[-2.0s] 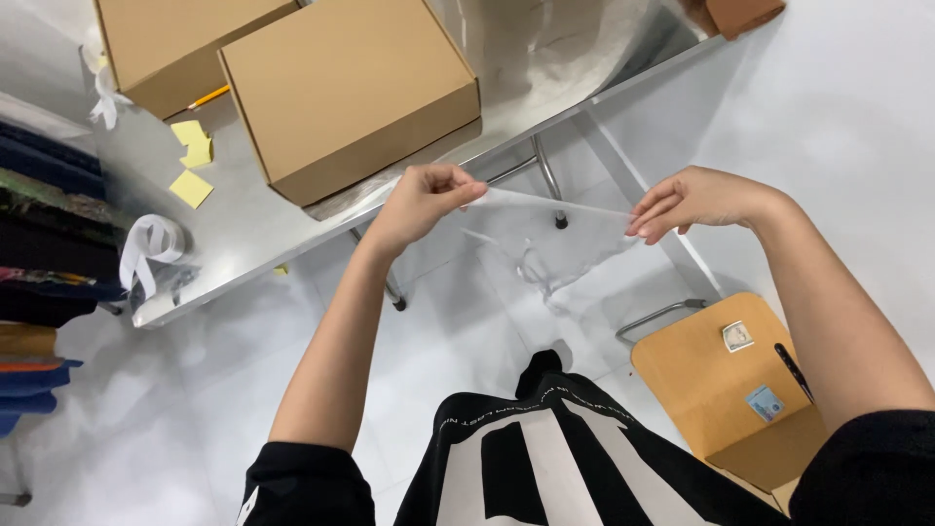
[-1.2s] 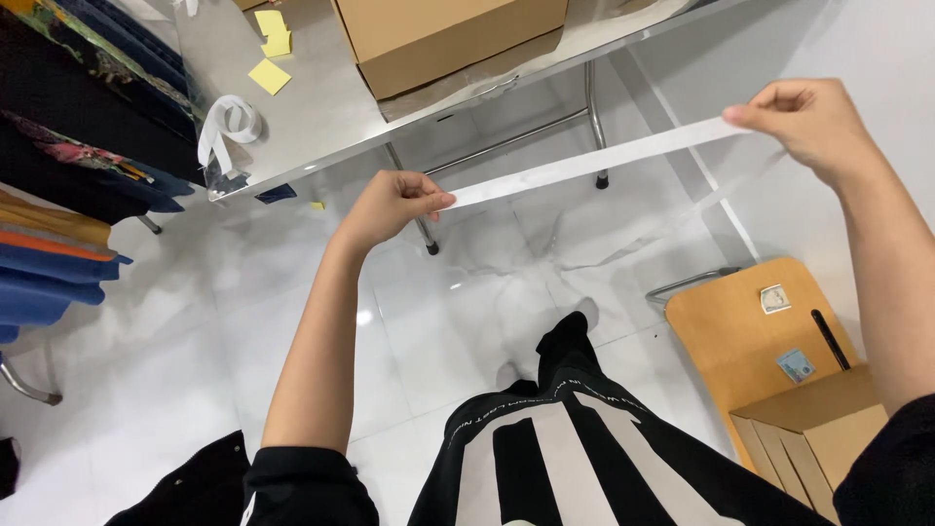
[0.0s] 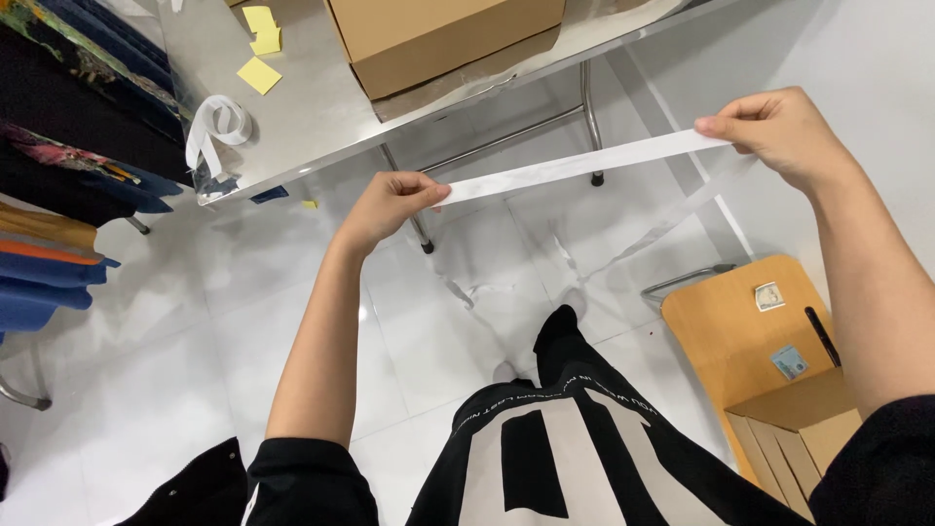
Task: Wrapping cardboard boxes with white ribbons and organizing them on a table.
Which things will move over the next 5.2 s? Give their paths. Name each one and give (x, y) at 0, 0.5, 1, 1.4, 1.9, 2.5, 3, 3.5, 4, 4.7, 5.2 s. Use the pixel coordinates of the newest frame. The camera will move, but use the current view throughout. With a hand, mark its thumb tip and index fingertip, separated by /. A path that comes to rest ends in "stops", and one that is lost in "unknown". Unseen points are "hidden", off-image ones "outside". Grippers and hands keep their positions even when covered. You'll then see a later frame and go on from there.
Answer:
brown cardboard box: (447, 35) (447, 35) (447, 35) (447, 35) (447, 35) (448, 3) (452, 14) outside outside outside outside
long white ribbon: (576, 165) (567, 65) outside outside outside outside outside outside outside outside outside
left hand: (450, 188)/(435, 212) (437, 94)/(425, 113) outside/(369, 33) outside outside outside (320, 5)/(329, 15) outside outside (377, 6)/(379, 9) outside
right hand: (697, 124)/(709, 141) (692, 15)/(712, 32) outside outside outside outside outside outside outside outside outside

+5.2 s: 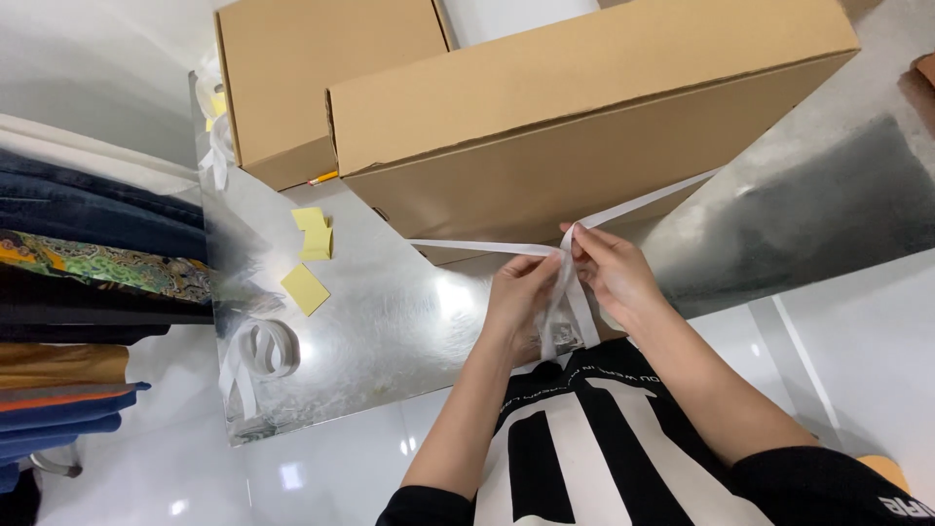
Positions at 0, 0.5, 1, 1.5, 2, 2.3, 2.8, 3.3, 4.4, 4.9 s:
long white ribbon: (564, 251) (569, 245) (573, 258) (557, 257) (540, 261) (549, 261) (552, 270) (559, 271) (577, 271) (600, 268)
left hand: (562, 256)/(557, 257) (578, 250)/(565, 248) (581, 263)/(552, 229) (573, 265)/(561, 241) (552, 255)/(555, 236) (553, 271)/(562, 241) (551, 275)/(566, 253) (535, 283)/(550, 272) (578, 306)/(604, 305) outside
right hand: (574, 225)/(566, 230) (568, 220)/(566, 236) (572, 226)/(568, 241) (570, 230)/(572, 246) (565, 280)/(573, 264) (576, 272)/(569, 264) (592, 289)/(592, 284) (611, 276)/(604, 275) (584, 255)/(580, 262) (584, 253)/(586, 258)

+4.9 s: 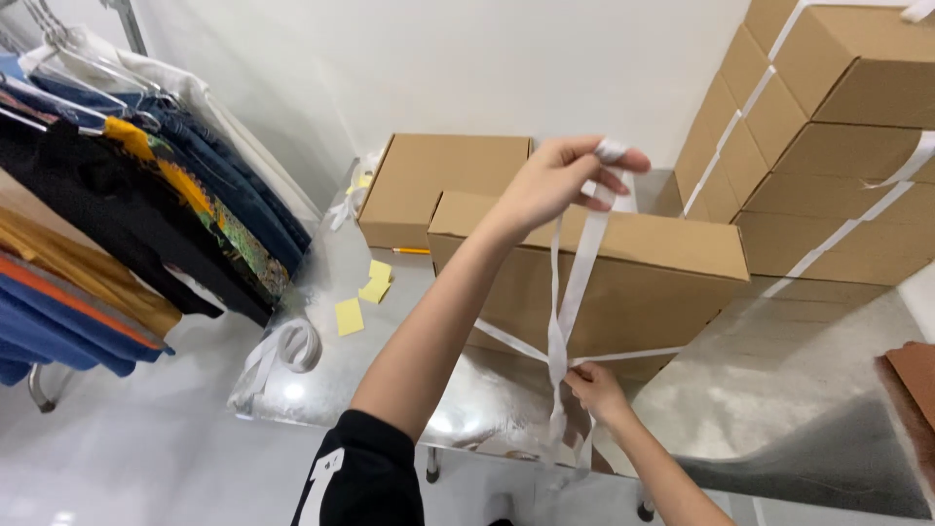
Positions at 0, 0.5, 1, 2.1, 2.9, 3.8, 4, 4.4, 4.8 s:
brown cardboard box: (584, 278) (584, 278) (584, 278) (580, 270) (582, 266) (587, 274) (588, 277) (601, 240) (568, 227)
long white ribbon: (558, 358) (562, 320) (552, 334) (556, 329) (546, 312) (545, 325) (545, 324) (559, 299) (513, 291)
left hand: (595, 169)/(641, 157) outside (600, 213)/(591, 236) (576, 227)/(559, 225) (573, 213)/(549, 215) (574, 309)/(589, 213) (576, 289)/(589, 221) (578, 228)/(600, 161) (496, 213)/(544, 145)
right hand: (562, 370)/(563, 376) (557, 366)/(550, 371) (557, 365)/(550, 367) (563, 349)/(558, 355) (531, 337)/(521, 344) (529, 347)/(524, 349) (530, 351)/(524, 351) (547, 362)/(538, 364) (575, 332)/(569, 340)

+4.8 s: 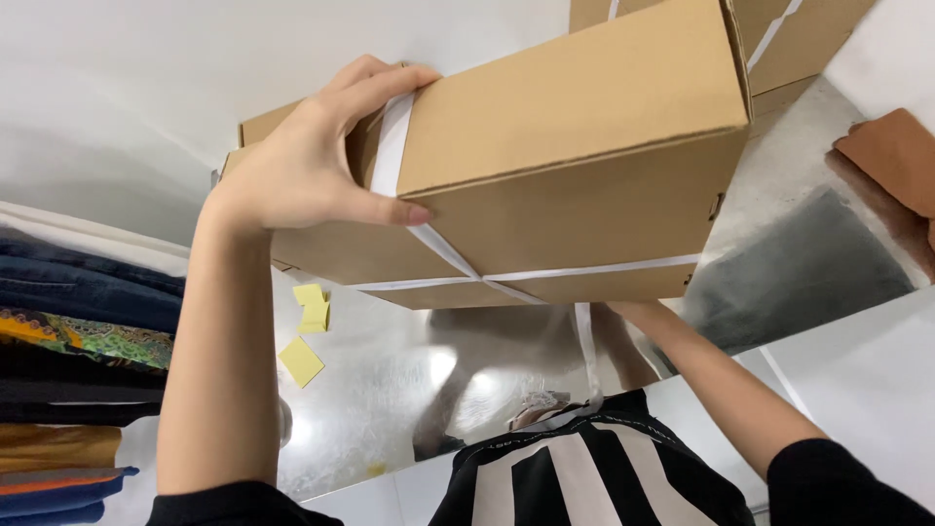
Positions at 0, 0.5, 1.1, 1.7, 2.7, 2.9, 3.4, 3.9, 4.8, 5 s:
brown cardboard box: (511, 175) (485, 357) (555, 323) (567, 294) (563, 289) stops
long white ribbon: (479, 278) (549, 238) (523, 253) (541, 277) (595, 319) (593, 312) (552, 290) (566, 275) (550, 269) (549, 263)
left hand: (421, 219)/(443, 88) (386, 389)/(441, 257) (562, 396)/(552, 318) (568, 392)/(594, 383) (555, 415)/(579, 362) (560, 415)/(579, 360) (568, 387)/(569, 365) (577, 330)/(562, 329) (558, 305)/(537, 289) (557, 301)/(545, 289)
right hand: (557, 274)/(554, 285) (571, 187)/(579, 192) (608, 43)/(594, 46) (669, 64)/(667, 51) outside outside outside/(657, 517) (618, 321)/(603, 302) (512, 97)/(500, 100) (503, 47)/(487, 43)

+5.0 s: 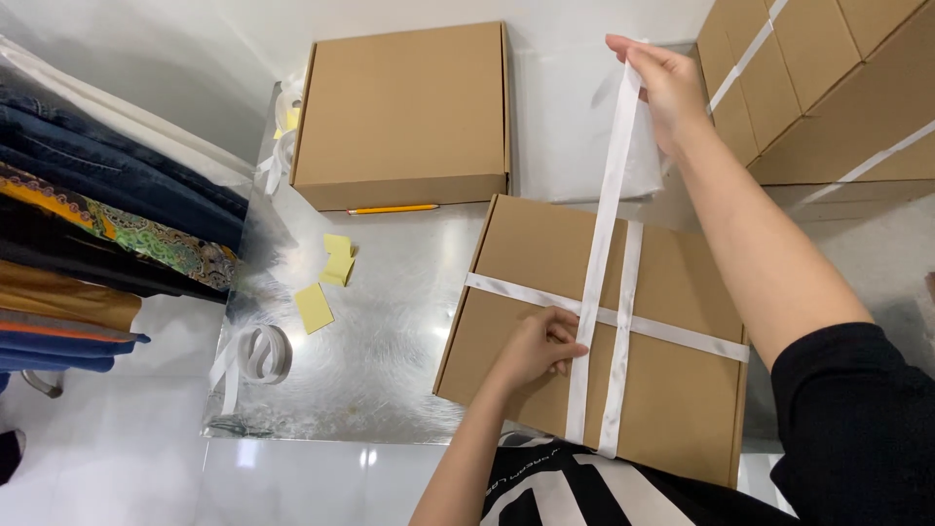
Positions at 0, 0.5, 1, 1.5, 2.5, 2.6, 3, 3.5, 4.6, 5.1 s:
long white ribbon: (590, 311) (587, 310) (597, 311) (605, 310) (609, 312) (611, 313) (605, 313) (589, 308) (603, 310) (625, 319)
left hand: (585, 349)/(576, 330) (580, 343)/(577, 337) (589, 339)/(581, 335) (592, 341)/(578, 331) (653, 245)/(653, 242) (660, 219)/(662, 215) (639, 179)/(627, 170) (589, 266)/(592, 258) (619, 345)/(614, 344) (589, 450)/(598, 447)
right hand: (626, 59)/(609, 47) (654, 216)/(635, 203) (658, 257)/(660, 258) (618, 350)/(617, 350) (641, 296)/(635, 290) (624, 324)/(623, 318) (627, 290)/(621, 286) (673, 194)/(671, 191) (660, 319)/(666, 278) (619, 466)/(609, 451)

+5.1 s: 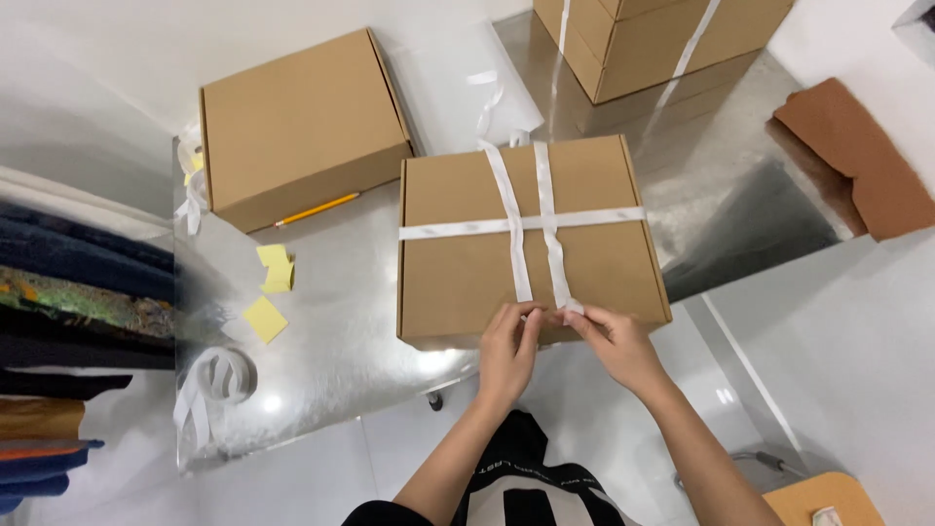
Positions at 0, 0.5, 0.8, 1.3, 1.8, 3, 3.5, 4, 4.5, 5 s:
long white ribbon: (544, 222) (538, 231) (529, 237) (527, 246) (526, 234) (518, 222) (518, 222) (521, 226) (534, 228) (525, 239)
left hand: (537, 313)/(545, 309) (536, 446)/(551, 445) (534, 469)/(540, 457) (565, 441)/(578, 435) (563, 476)/(564, 482) (508, 343)/(510, 328) (480, 193)/(480, 182) (481, 173)/(484, 166) (530, 177)/(513, 149) (497, 159)/(490, 149)
right hand: (566, 318)/(557, 315) (578, 492)/(565, 493) outside outside outside/(598, 504) (580, 322)/(571, 313) (526, 151)/(521, 141) (500, 136)/(503, 144) (524, 109)/(516, 113) (518, 149)/(503, 149)

